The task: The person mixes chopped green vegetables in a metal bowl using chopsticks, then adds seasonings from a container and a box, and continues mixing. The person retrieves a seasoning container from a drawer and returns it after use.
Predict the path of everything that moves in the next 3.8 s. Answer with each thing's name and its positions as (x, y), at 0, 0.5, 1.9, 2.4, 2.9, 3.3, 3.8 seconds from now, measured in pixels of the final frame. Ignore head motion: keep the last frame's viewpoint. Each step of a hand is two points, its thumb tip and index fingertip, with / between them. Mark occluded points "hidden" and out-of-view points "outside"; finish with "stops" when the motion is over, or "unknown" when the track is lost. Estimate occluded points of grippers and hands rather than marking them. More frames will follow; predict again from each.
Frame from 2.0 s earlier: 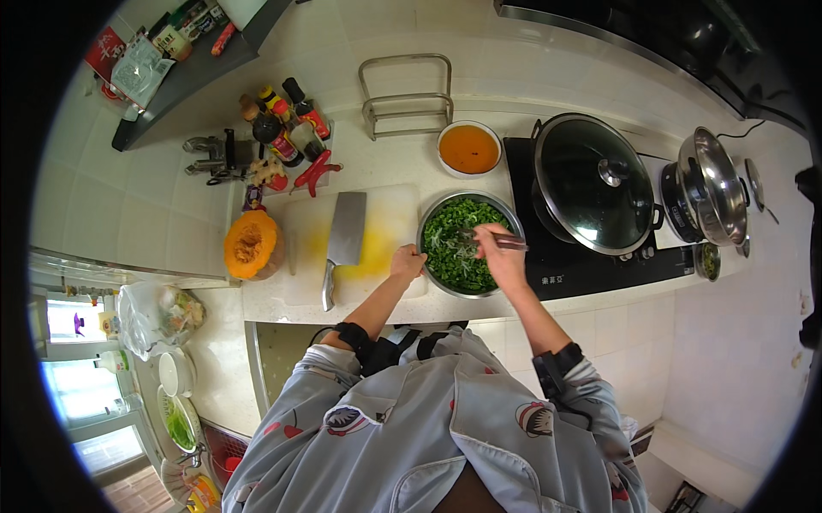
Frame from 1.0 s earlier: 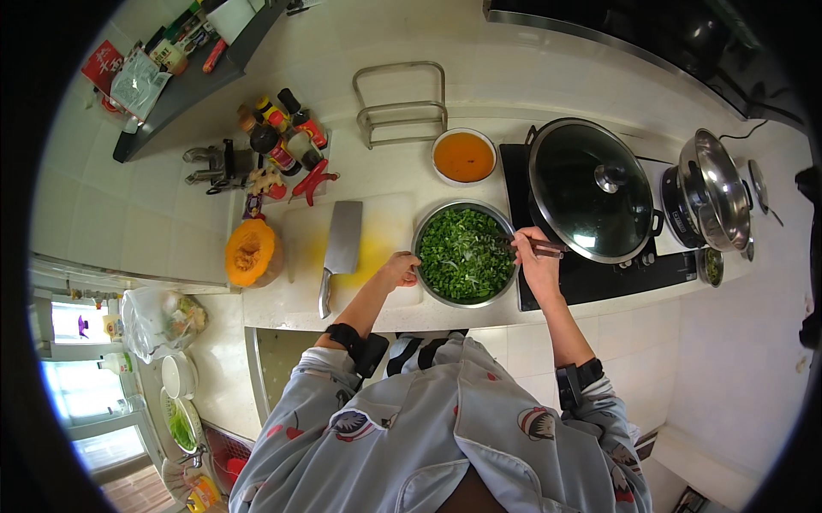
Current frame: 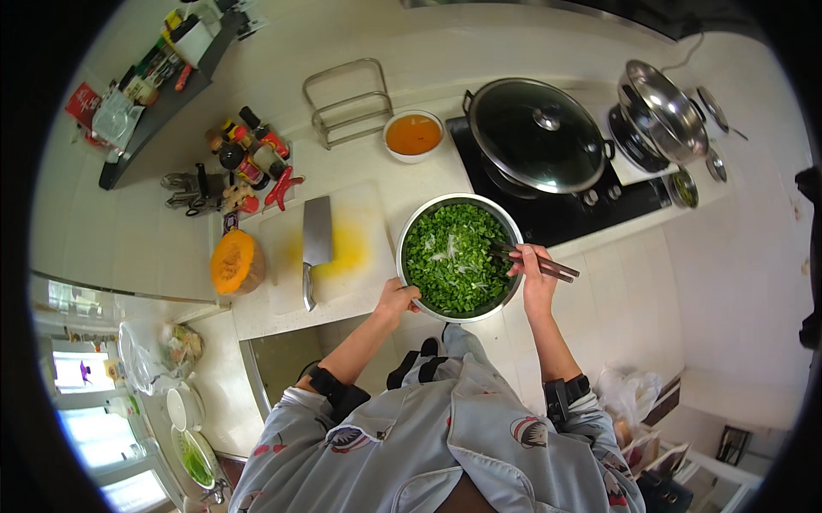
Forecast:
large metal bowl of chopped greens: (459, 256) (575, 301) (723, 253) (730, 220) (712, 192) (698, 184) (701, 179)
pair of dark chopsticks: (537, 263) (626, 334) (748, 267) (750, 226) (731, 199) (720, 181) (720, 181)
left hand: (418, 292)/(418, 292) (520, 311)/(519, 310) (705, 254)/(704, 256) (709, 235)/(708, 235) (698, 214)/(695, 215) (692, 207)/(691, 209) (702, 209)/(700, 212)
right hand: (527, 247)/(518, 247) (616, 322)/(608, 323) (741, 264)/(739, 264) (745, 221)/(742, 222) (727, 195)/(724, 197) (714, 196)/(713, 193) (704, 211)/(700, 210)

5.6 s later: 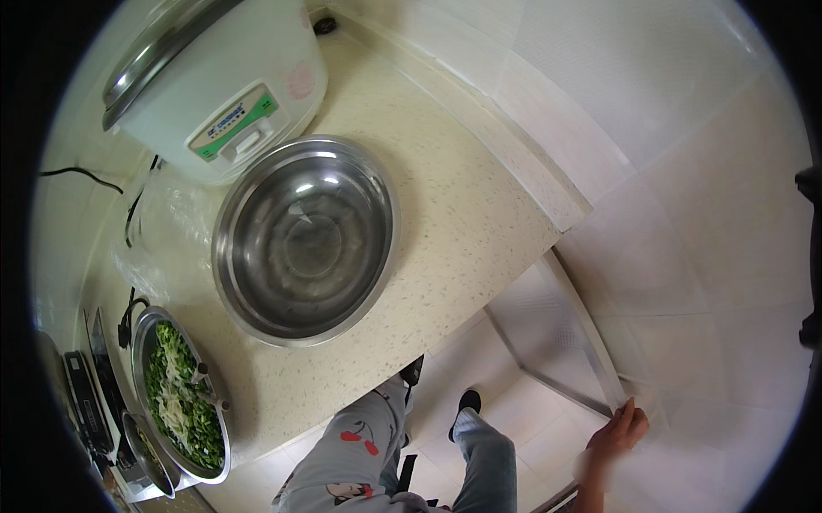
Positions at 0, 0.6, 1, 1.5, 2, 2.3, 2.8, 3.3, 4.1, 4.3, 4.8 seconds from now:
pair of dark chopsticks: (209, 389) (209, 389) (209, 389) (209, 389) (209, 389) (209, 389) (209, 389) (209, 389) (242, 358) (198, 381) (154, 426)
translucent plastic seasoning jug: hidden (423, 456) outside outside outside outside outside outside outside outside (155, 504)
small white jug cap: hidden (434, 454) outside outside (285, 416) (283, 380) (223, 446) (223, 446) (223, 446) (223, 446) hidden
left hand: (422, 306)/(416, 305) (415, 474)/(403, 458) outside outside outside outside outside outside outside outside (131, 476)/(133, 474)
right hand: (623, 411)/(634, 398) (507, 446)/(522, 424) outside outside (306, 417)/(294, 383) (312, 385)/(297, 352) outside (262, 442)/(271, 445) (267, 369)/(266, 338) (194, 371)/(197, 364) (155, 408)/(164, 408)

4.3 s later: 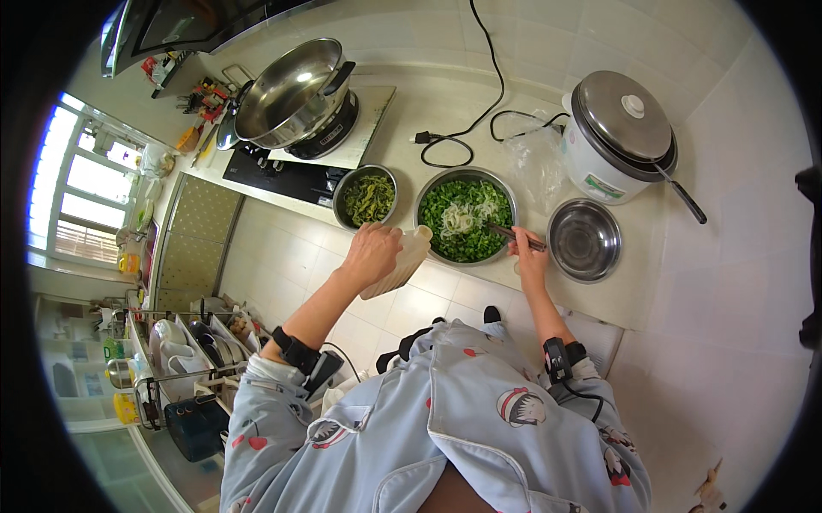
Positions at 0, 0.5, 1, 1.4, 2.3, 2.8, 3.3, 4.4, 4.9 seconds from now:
pair of dark chopsticks: (519, 239) (529, 247) (537, 247) (540, 244) (544, 247) (538, 250) (541, 260) (520, 248) (518, 242)
translucent plastic seasoning jug: (398, 262) (401, 237) (416, 231) (417, 223) (405, 205) (397, 225) (414, 236) (408, 235) (409, 244)
left hand: (396, 248)/(394, 242) (409, 216)/(407, 215) (430, 215)/(429, 215) (434, 207)/(431, 206) (427, 182)/(421, 180) (415, 203)/(412, 203) (434, 216)/(429, 216) (430, 200)/(427, 197) (423, 210)/(417, 208)
right hand: (518, 233)/(515, 229) (525, 240)/(521, 241) (529, 241)/(525, 240) (533, 238)/(528, 239) (538, 240)/(532, 242) (532, 244)/(527, 245) (537, 254)/(531, 254) (536, 254)/(527, 248) (541, 249)/(531, 243)

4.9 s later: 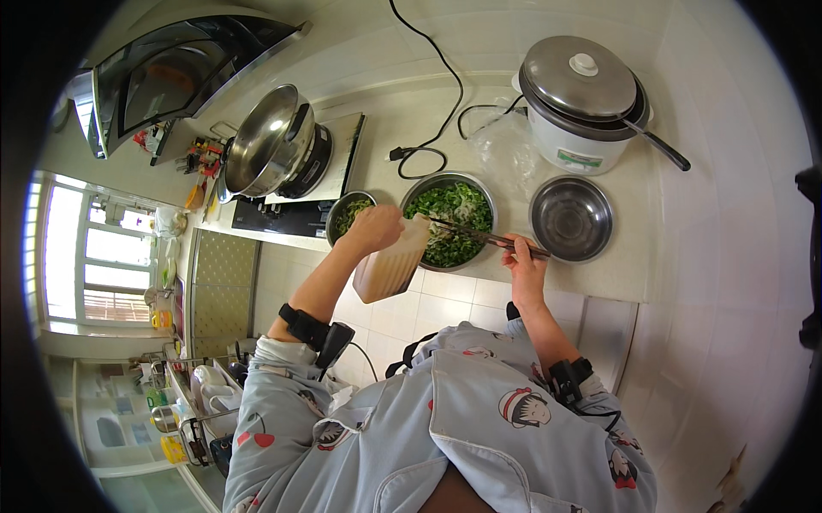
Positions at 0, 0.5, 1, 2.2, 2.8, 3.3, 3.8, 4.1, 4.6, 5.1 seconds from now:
translucent plastic seasoning jug: (390, 260) (393, 262) (399, 267) (391, 272) (370, 326) (360, 345) (452, 329) (483, 350) (521, 362) (548, 356)
small white jug cap: hidden hidden hidden hidden (516, 263) (516, 261) (505, 334) (503, 364) (543, 368) hidden
left hand: (396, 226)/(392, 225) (391, 228)/(387, 230) (397, 238)/(390, 238) (370, 269)/(370, 253) (292, 332)/(310, 317) (291, 342)/(300, 344) (435, 323)/(448, 312) (470, 344)/(484, 336) (509, 357)/(521, 350) (539, 355)/(548, 348)
right hand: (519, 239)/(509, 235) (513, 236)/(503, 233) (518, 232)/(508, 227) (501, 220)/(495, 222) (523, 274)/(531, 262) (511, 272)/(520, 255) (493, 345)/(508, 325) (501, 376)/(508, 358) (534, 378)/(554, 370) (564, 361)/(571, 366)

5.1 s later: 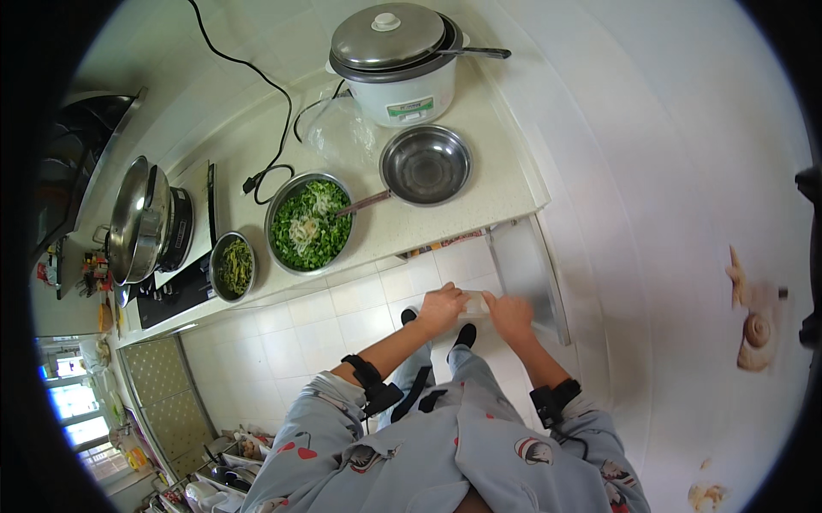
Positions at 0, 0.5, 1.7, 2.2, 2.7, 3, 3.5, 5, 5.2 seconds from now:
large metal bowl of chopped greens: (310, 223) (310, 223) (310, 223) (310, 223) (310, 223) (283, 241) (207, 351) (131, 358) (120, 350)
pair of dark chopsticks: (362, 203) (362, 203) (362, 203) (362, 203) (322, 185) (295, 192) (178, 314) (106, 342) (107, 333)
cabinet door: (527, 276) (527, 279) (437, 252) hidden hidden hidden hidden hidden hidden
left hand: (461, 309)/(466, 298) (454, 252)/(450, 245) (326, 318)/(328, 312) (310, 270)/(313, 265) (316, 267)/(319, 262) (298, 292)/(299, 285) (240, 380)/(239, 373) (140, 380)/(140, 376) (132, 368)/(134, 365)
right hand: (489, 302)/(499, 303) (541, 323)/(561, 307) (437, 268)/(441, 256) (391, 217)/(394, 212) (322, 183)/(326, 188) (293, 194)/(296, 199) (182, 316)/(187, 319) (105, 338)/(109, 340) (107, 331)/(110, 332)

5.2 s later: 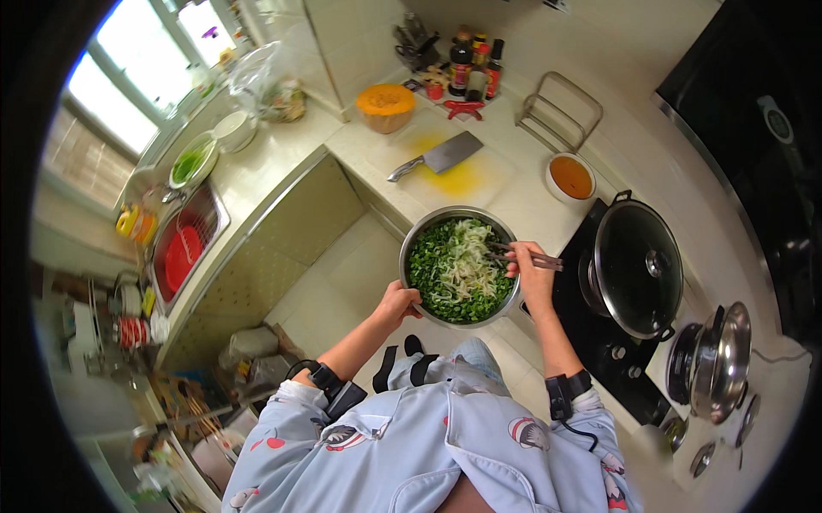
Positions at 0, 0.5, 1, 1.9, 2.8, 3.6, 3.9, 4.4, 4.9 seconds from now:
large metal bowl of chopped greens: (460, 267) (500, 231) (520, 215) stops
pair of dark chopsticks: (527, 256) (547, 232) (577, 215) (540, 223) (546, 260) stops
left hand: (418, 296)/(421, 290) (463, 245)/(463, 242) (478, 230)/(477, 231) (466, 205)/(465, 208) outside outside outside outside outside
right hand: (519, 243)/(512, 247) (537, 221)/(532, 228) (570, 211)/(565, 216) (540, 218)/(533, 222) (569, 274)/(560, 279) (545, 314)/(550, 316) (543, 316)/(545, 315) (517, 347)/(521, 346) (573, 313)/(576, 316)

